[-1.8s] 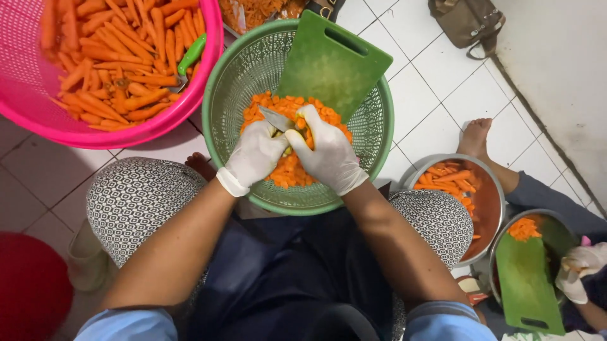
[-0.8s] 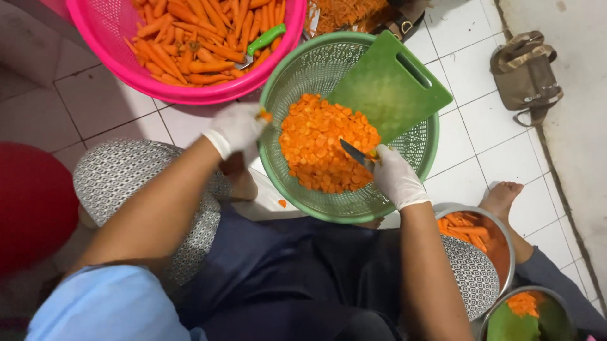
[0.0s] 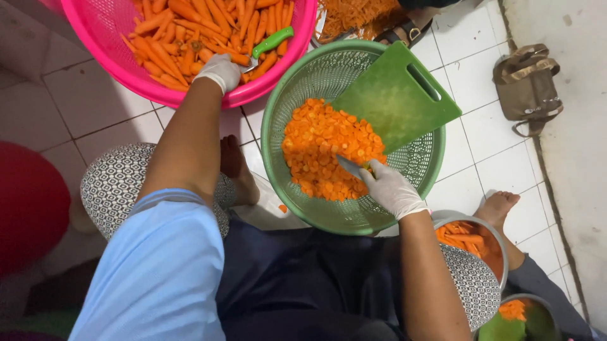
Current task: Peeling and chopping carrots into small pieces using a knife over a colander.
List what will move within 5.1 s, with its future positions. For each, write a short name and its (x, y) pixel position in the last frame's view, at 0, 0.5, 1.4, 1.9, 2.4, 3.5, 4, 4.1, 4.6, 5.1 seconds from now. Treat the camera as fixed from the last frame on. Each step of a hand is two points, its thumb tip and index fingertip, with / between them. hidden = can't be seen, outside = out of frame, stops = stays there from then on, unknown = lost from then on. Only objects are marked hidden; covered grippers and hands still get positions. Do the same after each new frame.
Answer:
small paring knife: (355, 169) (369, 162) (423, 131) (399, 139) (406, 140) (404, 137) (416, 126) (419, 124) (435, 152) (395, 150)
peeled carrot: (197, 68) (244, 83) (386, 129) (374, 135) (382, 149) (385, 161) (360, 165) (361, 170) (375, 150) (372, 149)
left hand: (236, 72)/(244, 79) (211, 62)/(190, 42) (386, 139)/(388, 140) (395, 146)/(383, 135) (398, 156)/(380, 150) (406, 171)/(374, 177) (371, 173)/(360, 160) (362, 180)/(355, 167) (385, 159)/(376, 141) (388, 159)/(384, 141)
right hand: (365, 173)/(368, 176) (367, 178)/(376, 165) (437, 145)/(413, 126) (404, 159)/(414, 120) (413, 158)/(397, 139) (390, 156)/(397, 154) (402, 126)/(402, 126) (419, 75)/(391, 87) (446, 156)/(421, 138) (400, 164)/(408, 130)

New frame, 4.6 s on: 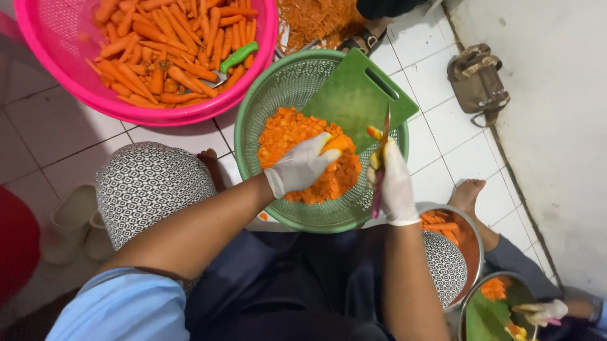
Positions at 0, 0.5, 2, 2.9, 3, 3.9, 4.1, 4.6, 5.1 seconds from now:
small paring knife: (384, 140) (347, 142) (348, 141) (351, 139) (349, 137) (352, 135) (357, 132) (344, 137) (344, 135)
peeled carrot: (334, 146) (332, 145) (333, 141) (337, 140) (338, 139) (344, 141) (348, 155) (337, 140) (338, 150)
left hand: (342, 152)/(334, 138) (344, 152)/(340, 136) (346, 143)/(334, 146) (349, 144)/(342, 143) (347, 149)/(344, 146) (347, 149)/(345, 146) (353, 161)/(351, 157) (346, 147)/(343, 146) (351, 151)/(341, 161)
right hand: (392, 142)/(371, 129) (353, 154)/(357, 122) (353, 152)/(356, 118) (353, 148)/(357, 117) (354, 150)/(355, 123) (359, 149)/(355, 130) (363, 147)/(355, 142) (352, 150)/(349, 129) (350, 148)/(342, 145)

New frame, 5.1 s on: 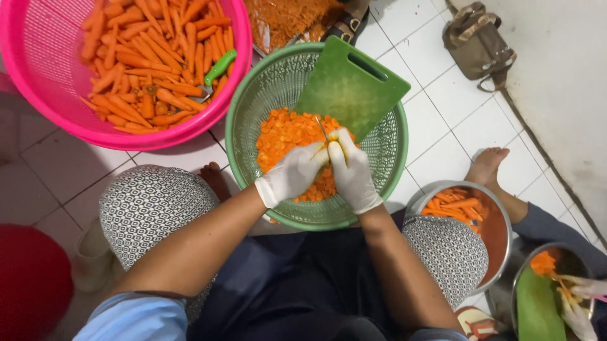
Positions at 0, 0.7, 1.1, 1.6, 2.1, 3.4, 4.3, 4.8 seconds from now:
peeled carrot: (322, 147) (315, 139) (314, 147) (312, 137) (316, 138) (314, 137) (317, 139) (330, 149)
left hand: (335, 147)/(328, 157) (326, 145)/(321, 142) (329, 151)/(323, 146) (322, 138)/(319, 137) (323, 148)/(321, 139) (316, 147)/(314, 143) (326, 145)/(326, 140) (341, 157)/(336, 148)
right hand: (332, 144)/(324, 142) (329, 147)/(322, 123) (324, 149)/(319, 134) (328, 151)/(326, 121) (323, 147)/(324, 125) (324, 147)/(321, 121) (327, 144)/(325, 116) (339, 136)/(334, 140)

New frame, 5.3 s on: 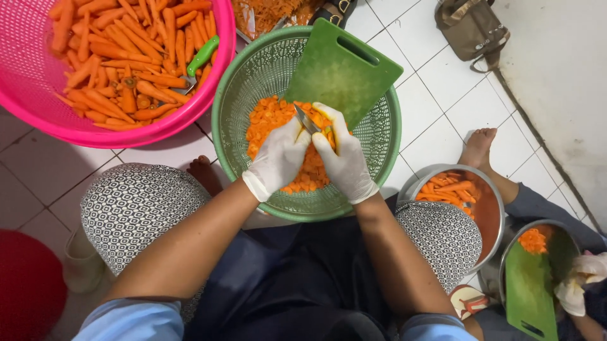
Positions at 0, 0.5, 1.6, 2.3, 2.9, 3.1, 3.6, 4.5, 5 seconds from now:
small paring knife: (308, 123) (312, 119) (311, 117) (305, 125) (306, 125) (309, 124) (326, 113) (309, 121) (309, 122)
peeled carrot: (304, 130) (314, 134) (314, 137) (310, 135) (312, 140) (313, 141) (311, 126) (304, 124) (307, 123)
left hand: (311, 131)/(314, 130) (319, 144)/(324, 129) (320, 150)/(317, 148) (314, 140)/(317, 146) (320, 152)/(315, 161) (320, 153)/(316, 157) (316, 133)/(308, 123) (312, 129)/(315, 131) (311, 132)/(317, 136)
right hand: (314, 136)/(314, 103) (316, 133)/(318, 126) (314, 131)/(319, 131) (310, 137)/(315, 124) (310, 134)/(320, 141) (312, 133)/(323, 142) (337, 117)/(331, 115) (314, 138)/(318, 105) (313, 136)/(314, 104)

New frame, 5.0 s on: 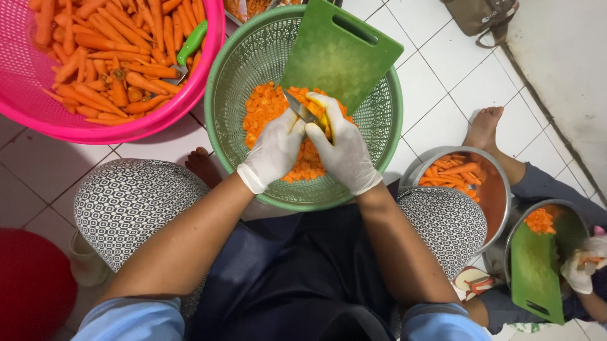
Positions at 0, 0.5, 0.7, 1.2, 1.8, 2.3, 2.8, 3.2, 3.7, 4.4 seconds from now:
small paring knife: (302, 110) (311, 102) (300, 110) (301, 106) (307, 104) (299, 110) (299, 112) (307, 104) (299, 111) (299, 112)
peeled carrot: (301, 111) (311, 122) (299, 116) (306, 117) (310, 123) (307, 123) (306, 118) (313, 124) (307, 122) (306, 120)
left hand: (305, 120)/(312, 125) (315, 134)/(317, 137) (303, 119)/(309, 125) (312, 129)/(317, 115) (314, 133)/(316, 136) (308, 127)/(319, 123) (304, 123)/(311, 129) (320, 136)/(320, 141) (309, 127)/(313, 136) (307, 125)/(311, 136)
right hand: (307, 124)/(307, 91) (313, 118)/(317, 115) (309, 126)/(309, 91) (309, 121)/(312, 111) (311, 118)/(315, 113) (306, 123)/(309, 109) (308, 127)/(309, 97) (313, 117)/(320, 120) (307, 123)/(311, 109) (307, 125)/(310, 103)

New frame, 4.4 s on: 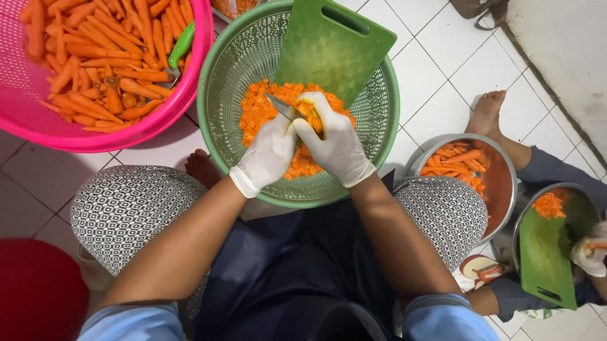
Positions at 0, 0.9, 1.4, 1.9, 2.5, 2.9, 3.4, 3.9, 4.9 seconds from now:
right hand: (296, 122)/(297, 100) (299, 116)/(303, 112) (294, 124)/(296, 103) (291, 127)/(291, 96) (298, 115)/(304, 114) (294, 127)/(293, 95) (301, 116)/(306, 112) (292, 121)/(297, 106) (292, 119)/(298, 110)

